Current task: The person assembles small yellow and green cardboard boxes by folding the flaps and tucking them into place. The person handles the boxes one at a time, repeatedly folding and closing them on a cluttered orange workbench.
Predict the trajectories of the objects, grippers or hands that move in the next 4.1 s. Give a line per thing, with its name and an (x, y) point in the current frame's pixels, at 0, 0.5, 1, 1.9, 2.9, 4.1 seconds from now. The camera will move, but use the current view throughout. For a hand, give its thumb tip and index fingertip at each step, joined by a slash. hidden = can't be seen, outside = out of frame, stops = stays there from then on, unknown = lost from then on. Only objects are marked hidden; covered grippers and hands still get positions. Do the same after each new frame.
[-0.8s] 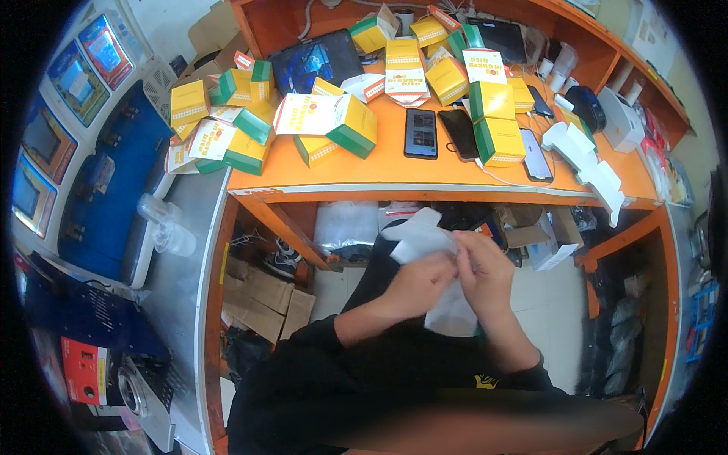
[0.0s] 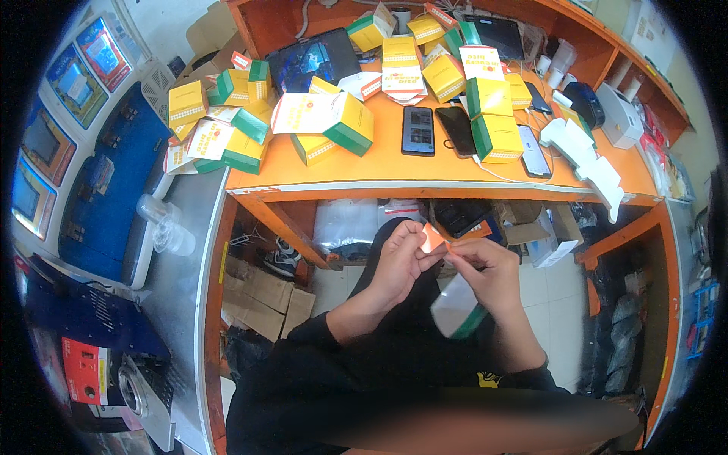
orange, green and white cardboard box: (450, 279) (439, 263) (436, 267) (459, 248) (464, 254) (446, 222)
left hand: (422, 231)/(424, 230) (449, 260)/(451, 254) (437, 255)/(442, 249) (441, 253)/(439, 247) (445, 261)/(445, 249) (449, 290)/(418, 199)
right hand: (455, 259)/(457, 252) (455, 259)/(462, 261) (447, 263)/(455, 250) (485, 233)/(475, 234) (453, 260)/(453, 262) (511, 236)/(542, 213)

